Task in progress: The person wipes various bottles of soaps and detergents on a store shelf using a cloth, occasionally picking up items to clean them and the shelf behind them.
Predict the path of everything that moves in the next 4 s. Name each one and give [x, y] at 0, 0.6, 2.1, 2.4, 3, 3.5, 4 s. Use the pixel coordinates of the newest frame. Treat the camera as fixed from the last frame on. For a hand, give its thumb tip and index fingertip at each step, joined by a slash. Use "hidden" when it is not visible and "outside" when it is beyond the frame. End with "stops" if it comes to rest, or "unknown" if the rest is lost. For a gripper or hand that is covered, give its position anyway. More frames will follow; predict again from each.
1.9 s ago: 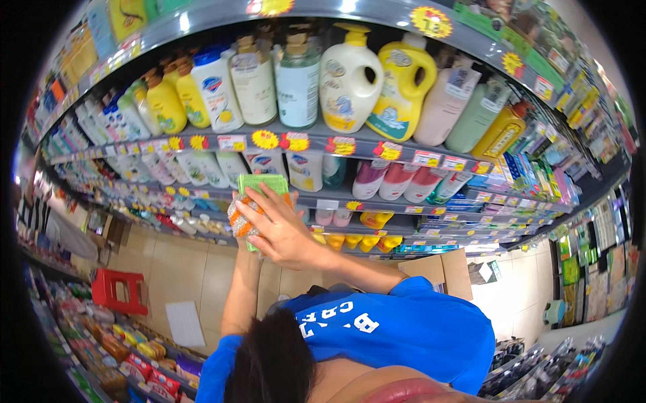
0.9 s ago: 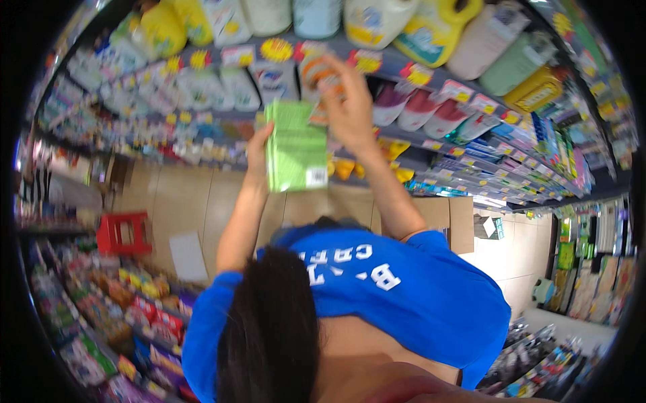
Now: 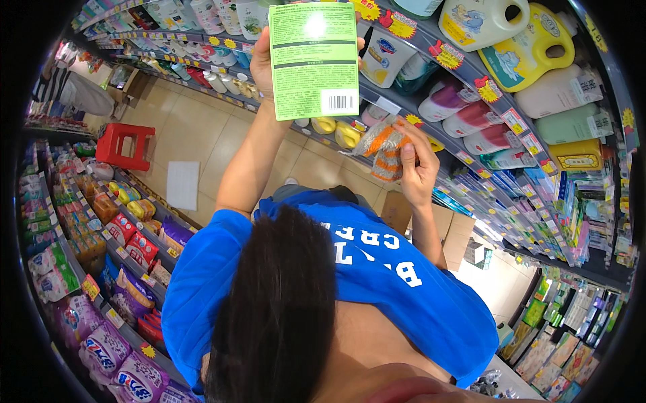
green hair dye box with blackberry picture: [314, 62] [350, 98] [316, 93] [318, 106] [333, 144] [332, 69] [311, 87]
green hair dye box with blackberry picture: [336, 65] [339, 87] [401, 82] [377, 84] [336, 121] [349, 56] [366, 85]
orange and grey striped cloth: [385, 147] [384, 127] [402, 142] [388, 142] [334, 70] [357, 82] [393, 120]
left hand: [257, 29]/[337, 9] [333, 67]/[349, 50] [296, 58]/[336, 55] [302, 77]/[315, 66] [338, 94]/[348, 87] [330, 91]/[347, 79] [321, 65]/[321, 58]
right hand: [403, 142]/[397, 127] [395, 125]/[399, 110] [417, 107]/[413, 90] [399, 103]/[390, 93] [342, 91]/[346, 58] [348, 98]/[384, 62] [394, 91]/[382, 78]

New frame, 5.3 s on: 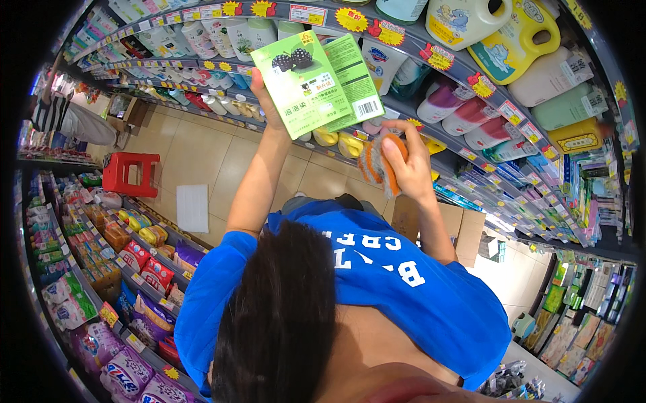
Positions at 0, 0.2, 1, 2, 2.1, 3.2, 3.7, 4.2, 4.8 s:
green hair dye box with blackberry picture: [300, 85] [313, 93] [314, 97] [315, 113] [308, 107] [341, 101] [344, 149] [330, 113] [327, 126]
green hair dye box with blackberry picture: [350, 81] [369, 90] [345, 102] [344, 116] [339, 112] [320, 107] [336, 151] [321, 111] [321, 125]
orange and grey striped cloth: [382, 161] [381, 162] [362, 166] [387, 82] [394, 88] [365, 131] [340, 89] [350, 114] [351, 113]
left hand: [246, 70]/[302, 48] [253, 68]/[318, 48] [307, 84]/[318, 68] [327, 105]/[328, 82] [320, 100]/[320, 79] [324, 98]/[327, 85] [343, 123]/[338, 98] [332, 127]/[324, 85] [335, 140]/[330, 100]
right hand: [383, 143]/[381, 132] [385, 130]/[381, 117] [367, 134]/[354, 128] [380, 78]/[386, 60] [394, 73]/[403, 57] [349, 134]/[355, 102] [328, 102]/[325, 85] [343, 100]/[338, 86] [341, 129]/[334, 102]

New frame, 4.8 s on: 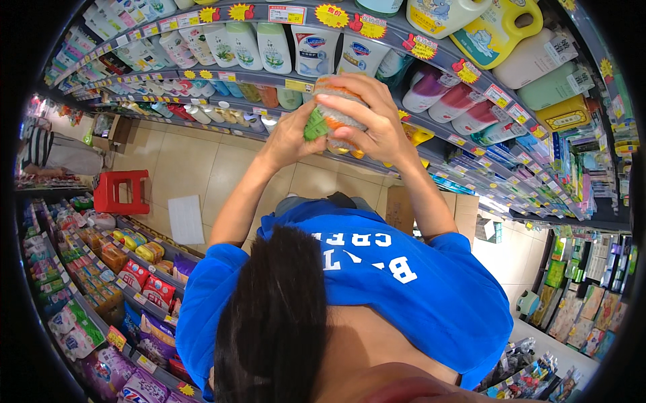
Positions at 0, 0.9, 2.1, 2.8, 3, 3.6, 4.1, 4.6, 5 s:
green hair dye box with blackberry picture: [317, 125] [330, 75] [294, 70] [291, 100] [283, 96] [279, 95] [263, 113] [273, 95] [297, 98]
green hair dye box with blackberry picture: [311, 125] [303, 80] [355, 75] [359, 110] [332, 111] [308, 118] [300, 120] [299, 129] [326, 101]
orange and grey striped cloth: [341, 111] [343, 95] [353, 139] [343, 159] [335, 157] [338, 162] [330, 167] [341, 163] [355, 154]
left hand: [326, 139]/[318, 99] [315, 81]/[309, 70] [263, 70]/[292, 44] [293, 101]/[249, 79] [288, 103]/[244, 82] [276, 111]/[265, 72] [217, 96]/[290, 53] [236, 116]/[299, 95] [132, 138]/[171, 82]
right hand: [332, 128]/[324, 101] [326, 106]/[336, 79] [358, 108]/[351, 96] [347, 133]/[336, 123] [335, 132]/[322, 118] [326, 140]/[322, 132] [316, 140]/[308, 133] [331, 132]/[322, 127] [348, 123]/[340, 116]

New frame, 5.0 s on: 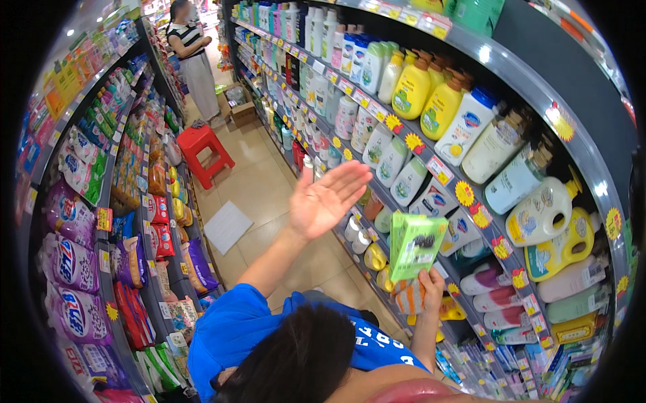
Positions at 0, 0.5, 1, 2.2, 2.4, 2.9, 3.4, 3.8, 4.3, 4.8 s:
green hair dye box with blackberry picture: [402, 232] [411, 200] [406, 197] [357, 266] [353, 271] [334, 279] [339, 274] [340, 274] [340, 275] [348, 266]
green hair dye box with blackberry picture: [418, 247] [397, 234] [398, 233] [356, 257] [352, 262] [334, 270] [338, 268] [341, 267] [339, 267] [348, 261]
orange and grey striped cloth: [410, 295] [395, 280] [393, 281] [405, 231] [383, 246] [399, 201] [370, 298] [380, 287] [389, 237] [366, 301]
left hand: [304, 164]/[354, 158] [364, 211]/[396, 205] [392, 229]/[390, 205] [347, 238]/[346, 233] [341, 244]/[341, 239] [322, 255]/[322, 249] [327, 251]/[328, 247] [330, 250]/[330, 246] [327, 251]/[326, 246] [337, 248]/[333, 241]
right hand: [421, 271]/[418, 263] [404, 260]/[405, 250] [404, 260]/[405, 251] [403, 215]/[409, 203] [381, 227]/[396, 214] [402, 179]/[419, 165] [362, 292]/[357, 288] [371, 275]/[374, 251] [382, 227]/[384, 209] [356, 282]/[356, 272]

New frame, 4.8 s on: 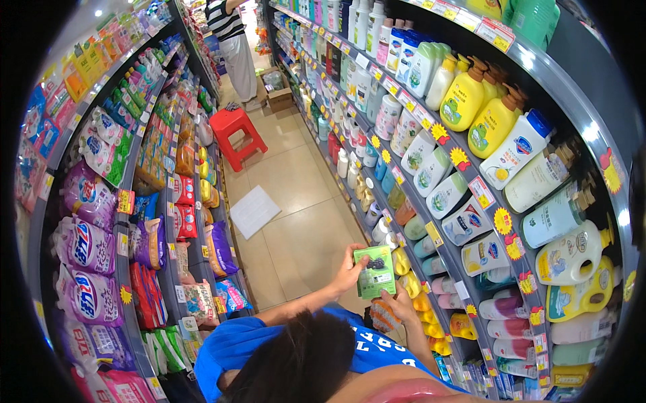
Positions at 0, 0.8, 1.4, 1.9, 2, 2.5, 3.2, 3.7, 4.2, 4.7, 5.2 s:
green hair dye box with blackberry picture: [374, 276] [423, 288] [422, 267] [536, 281] hidden hidden hidden hidden hidden hidden hidden
green hair dye box with blackberry picture: [376, 271] [384, 245] [416, 289] [518, 306] [616, 282] hidden hidden hidden hidden hidden hidden
orange and grey striped cloth: [386, 313] [407, 327] [395, 321] [431, 342] [439, 347] [429, 371] [429, 374] stops
left hand: [367, 257]/[364, 248] [375, 238]/[382, 227] [410, 285]/[419, 270] [504, 304]/[534, 293] [601, 275]/[629, 247] unknown
right hand: [379, 293]/[381, 282] [418, 304]/[413, 296] [400, 303]/[409, 290] [438, 333]/[463, 305] [441, 339]/[472, 315] [438, 363]/[468, 347] [436, 367]/[464, 351] [436, 367]/[464, 352] [435, 368]/[463, 352] [438, 367]/[465, 353] [446, 369]/[460, 353]

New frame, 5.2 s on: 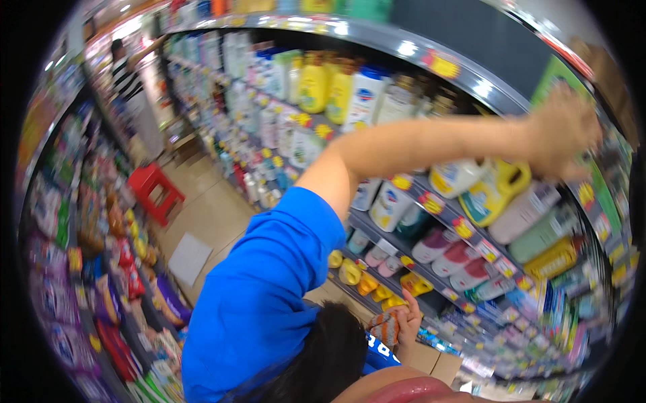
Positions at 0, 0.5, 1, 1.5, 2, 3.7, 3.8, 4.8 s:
orange and grey striped cloth: [386, 326] [358, 285] [290, 273] [236, 208] [282, 215] [304, 217] [305, 217] [293, 211]
left hand: [585, 178]/[589, 138] [352, 291]/[357, 269] [279, 254]/[279, 253] [247, 218]/[247, 216] [273, 199]/[276, 190] [275, 2]/[275, 0] outside [283, 49]/[285, 53]
right hand: [397, 310]/[404, 292] [371, 268]/[355, 264] [295, 270]/[287, 266] [268, 239]/[258, 238] [277, 207]/[284, 193] [292, 225]/[295, 210] [292, 226]/[296, 210] [284, 219]/[282, 204]

